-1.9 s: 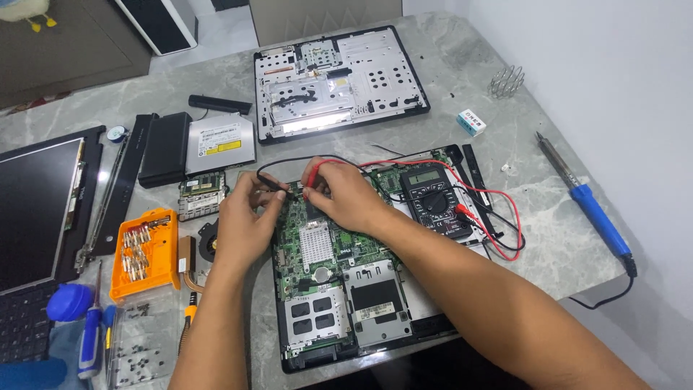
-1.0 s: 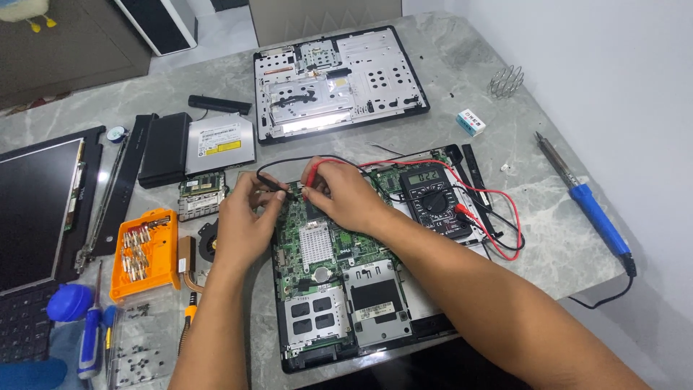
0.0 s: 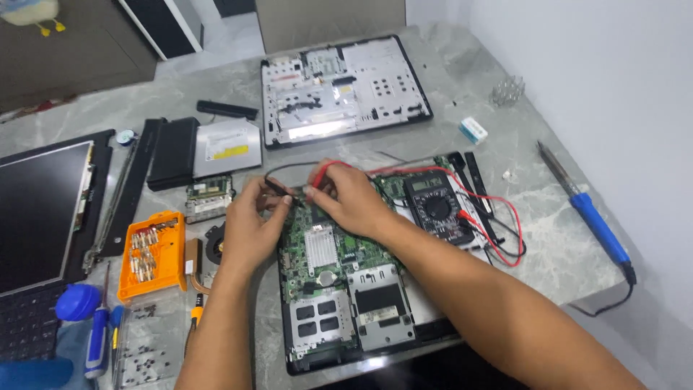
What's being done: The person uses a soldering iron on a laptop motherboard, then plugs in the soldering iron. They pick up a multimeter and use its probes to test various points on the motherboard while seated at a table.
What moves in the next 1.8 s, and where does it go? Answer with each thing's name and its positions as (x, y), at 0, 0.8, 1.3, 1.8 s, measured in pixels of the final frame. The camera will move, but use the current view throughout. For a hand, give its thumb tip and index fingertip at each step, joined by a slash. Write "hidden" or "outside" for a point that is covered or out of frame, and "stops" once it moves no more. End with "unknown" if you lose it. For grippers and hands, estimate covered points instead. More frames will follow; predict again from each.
red multimeter probe: (318, 177) (313, 192) (335, 210) (333, 229)
black multimeter probe: (279, 190) (297, 194) (322, 207) (321, 224)
left hand: (289, 198)/(284, 190) (302, 210)/(296, 199) (315, 225)/(319, 209) (326, 238)/(323, 221)
right hand: (308, 191)/(309, 187) (297, 201)/(298, 191) (320, 232)/(319, 219) (392, 298)/(385, 254)

